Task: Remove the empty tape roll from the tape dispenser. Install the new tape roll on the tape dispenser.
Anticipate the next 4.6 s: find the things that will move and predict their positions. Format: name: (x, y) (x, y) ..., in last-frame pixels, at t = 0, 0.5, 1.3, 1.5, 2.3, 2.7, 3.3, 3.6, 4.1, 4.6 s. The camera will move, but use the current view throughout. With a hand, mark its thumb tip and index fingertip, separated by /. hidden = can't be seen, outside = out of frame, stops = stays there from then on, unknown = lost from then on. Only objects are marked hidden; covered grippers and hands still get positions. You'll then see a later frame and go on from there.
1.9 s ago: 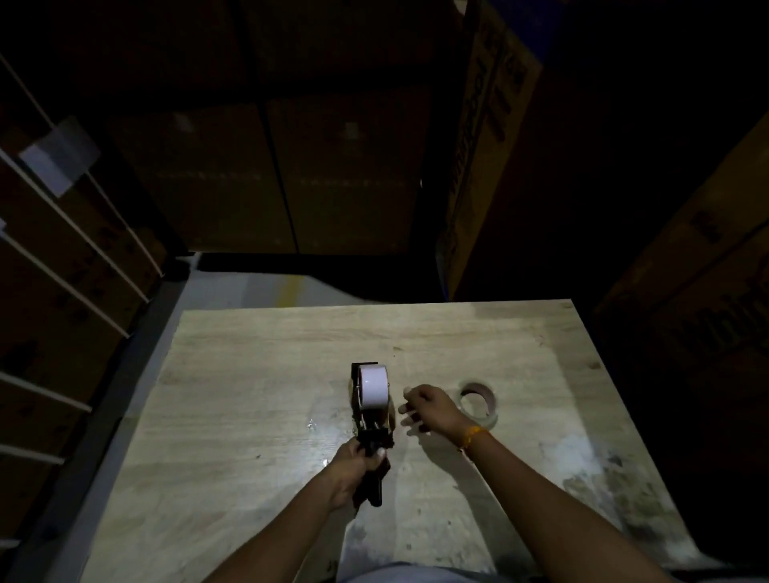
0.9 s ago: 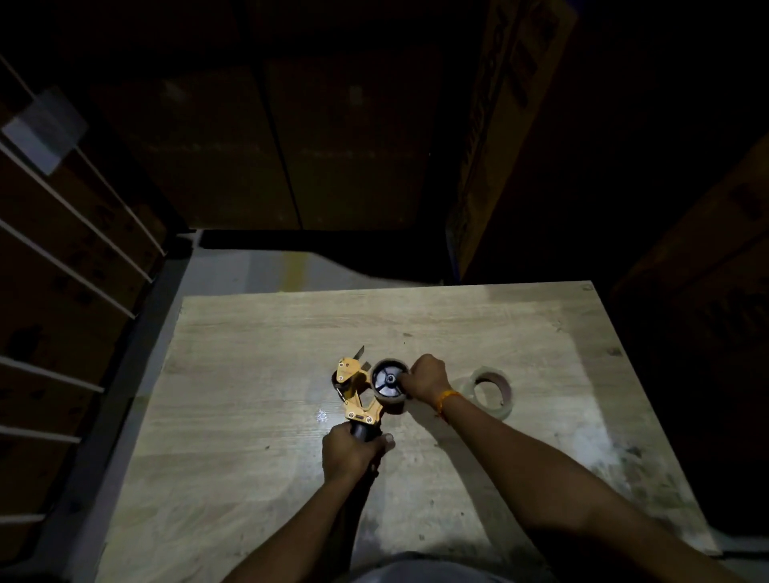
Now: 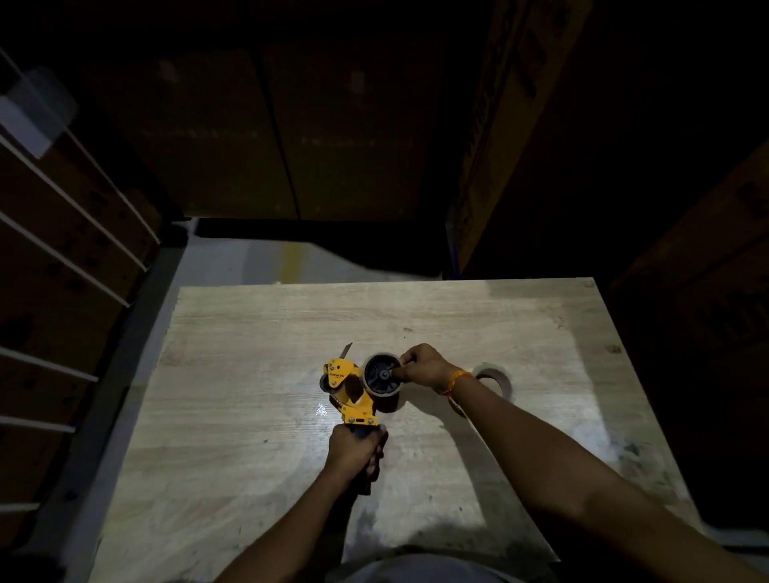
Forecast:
yellow and black tape dispenser: (357, 406) (357, 405) (373, 398) (369, 399) (360, 411) (363, 409) (345, 408) (341, 402) (341, 416) (346, 419)
empty cardboard tape core: (382, 374) (383, 372) (397, 368) (394, 369) (385, 382) (388, 380) (385, 324) (416, 339) (455, 343) (456, 342)
left hand: (383, 432)/(377, 451) (381, 433)/(376, 451) (393, 434)/(386, 444) (385, 430)/(378, 444) (377, 449)/(376, 463) (380, 456)/(381, 460) (368, 443)/(359, 459) (363, 449)/(360, 453) (376, 450)/(366, 470) (374, 450)/(367, 468)
right hand: (396, 376)/(404, 380) (397, 374)/(406, 382) (405, 403)/(389, 348) (395, 397)/(388, 354) (404, 411)/(386, 383) (388, 411)/(397, 385) (376, 355)/(393, 307) (405, 365)/(423, 330) (448, 357)/(458, 319) (464, 391)/(504, 352)

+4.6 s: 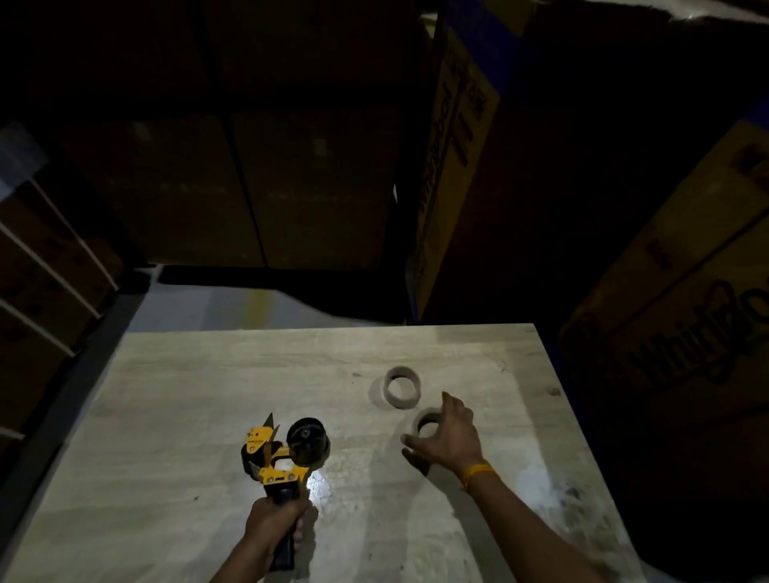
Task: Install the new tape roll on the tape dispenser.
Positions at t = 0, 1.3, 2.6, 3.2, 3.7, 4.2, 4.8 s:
yellow and black tape dispenser: (282, 471) (286, 482) (286, 486) stops
full roll of clear tape: (433, 429) (272, 451) (279, 460) (278, 466) (281, 461) (282, 454) (282, 451)
left hand: (311, 505)/(301, 526) (318, 521)/(305, 518) (321, 540)/(309, 540) (275, 500)/(264, 524) (257, 457)/(236, 464) (259, 455)/(237, 461) (278, 477)/(269, 472)
right hand: (402, 437)/(444, 396) (289, 472)/(311, 414) (295, 482)/(312, 408) (314, 463)/(336, 446) (317, 447)/(330, 460) (324, 443)/(322, 426) (322, 430)/(308, 417)

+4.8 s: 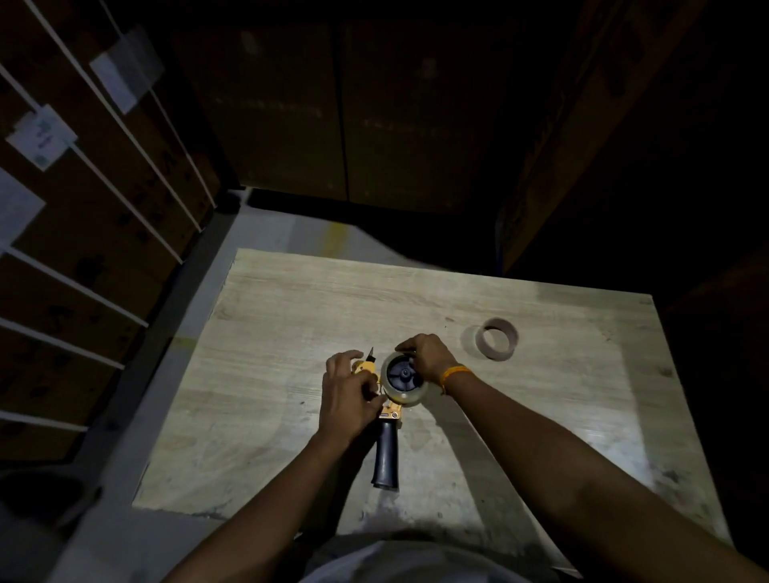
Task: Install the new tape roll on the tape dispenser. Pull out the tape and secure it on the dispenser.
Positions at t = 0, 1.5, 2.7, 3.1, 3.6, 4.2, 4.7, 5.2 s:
yellow and black tape dispenser: (386, 409) (384, 407) (357, 399) (375, 408) (386, 408) (386, 406) (390, 406) (417, 386)
full roll of clear tape: (404, 377) (398, 372) (384, 368) (384, 369) (385, 369) (385, 369) (391, 367) (422, 361)
left hand: (380, 398)/(372, 392) (377, 386)/(370, 350) (338, 411)/(340, 399) (347, 404)/(348, 401) (386, 395)/(370, 393) (365, 397)/(362, 393) (361, 407)/(361, 410) (393, 378)/(385, 376)
right hand: (418, 364)/(403, 350) (384, 433)/(404, 394) (369, 430)/(358, 413) (381, 443)/(405, 413) (381, 450)/(406, 425) (387, 434)/(395, 433) (401, 433)/(406, 421) (412, 416)/(422, 415)

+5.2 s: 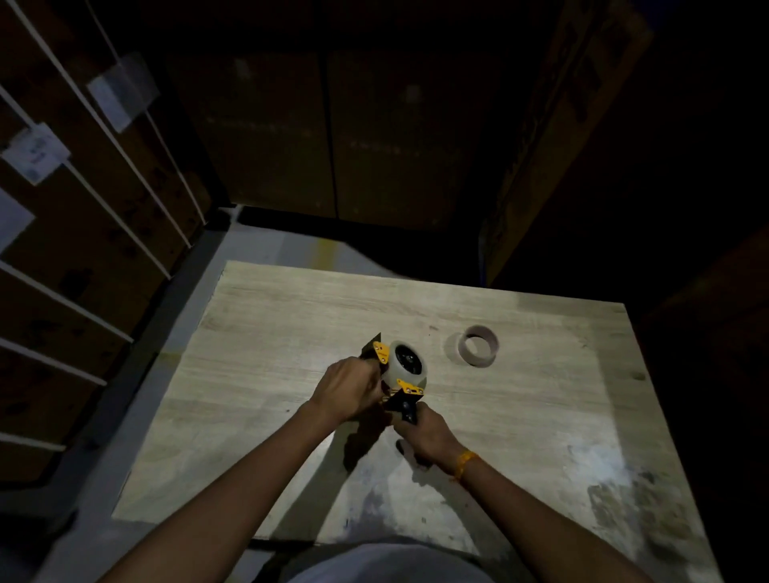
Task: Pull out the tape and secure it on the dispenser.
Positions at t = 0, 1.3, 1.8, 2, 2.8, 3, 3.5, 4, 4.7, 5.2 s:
yellow and black tape dispenser: (400, 389) (419, 377) (425, 362) (428, 363) (425, 371) (423, 366) (421, 360) (426, 352) (434, 343) (433, 347)
full roll of clear tape: (405, 364) (420, 373) (425, 341) (428, 343) hidden hidden hidden hidden (443, 321) (433, 334)
left hand: (376, 381)/(369, 380) (412, 319)/(406, 322) (420, 292)/(415, 297) (420, 282)/(417, 286) (411, 300)/(406, 287) (408, 295)/(410, 286) (399, 292)/(401, 291) (403, 283)/(398, 283) (405, 373)/(399, 362) (429, 365)/(415, 329)
right hand: (395, 419)/(405, 418) (415, 423)/(412, 413) (419, 407)/(413, 394) (420, 405)/(416, 398) (419, 417)/(416, 408) (418, 416)/(418, 410) (417, 412)/(416, 405) (418, 402)/(422, 421) (421, 367)/(422, 379) (432, 359)/(416, 380)

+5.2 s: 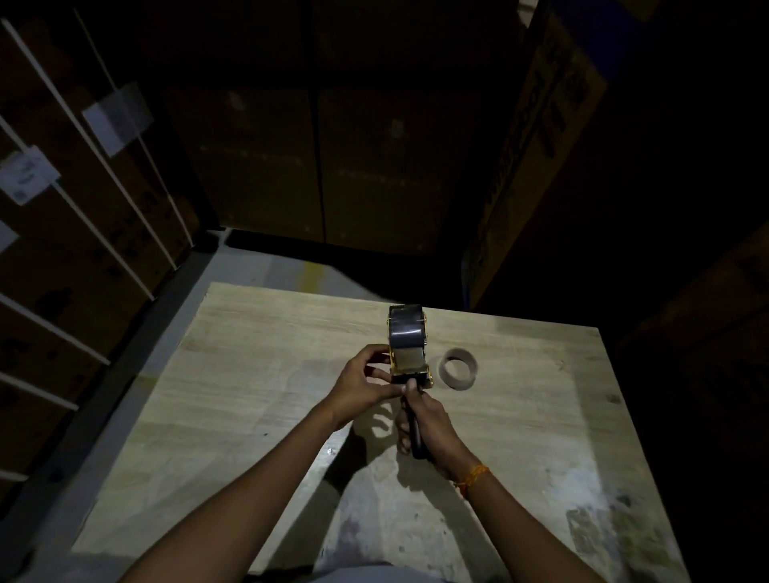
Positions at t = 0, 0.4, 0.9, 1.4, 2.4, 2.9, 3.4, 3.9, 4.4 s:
yellow and black tape dispenser: (410, 369) (404, 375) (409, 373) (409, 377) (404, 372) (399, 376) (406, 375) (405, 385) (413, 383)
full roll of clear tape: (410, 356) (403, 365) (408, 361) (408, 368) (402, 366) (398, 369) (405, 366) (405, 374) (419, 368)
left hand: (406, 387)/(393, 351) (399, 396)/(388, 367) (402, 397)/(390, 368) (368, 346)/(369, 336) (388, 314)/(378, 325) (391, 319)/(376, 321) (388, 305)/(386, 312) (387, 300)/(381, 302) (382, 324)/(375, 330)
right hand: (408, 381)/(393, 402) (400, 398)/(396, 409) (412, 379)/(412, 414) (409, 386)/(414, 420) (402, 384)/(405, 414) (399, 389)/(405, 422) (403, 384)/(406, 422) (406, 385)/(413, 436) (398, 406)/(402, 420)

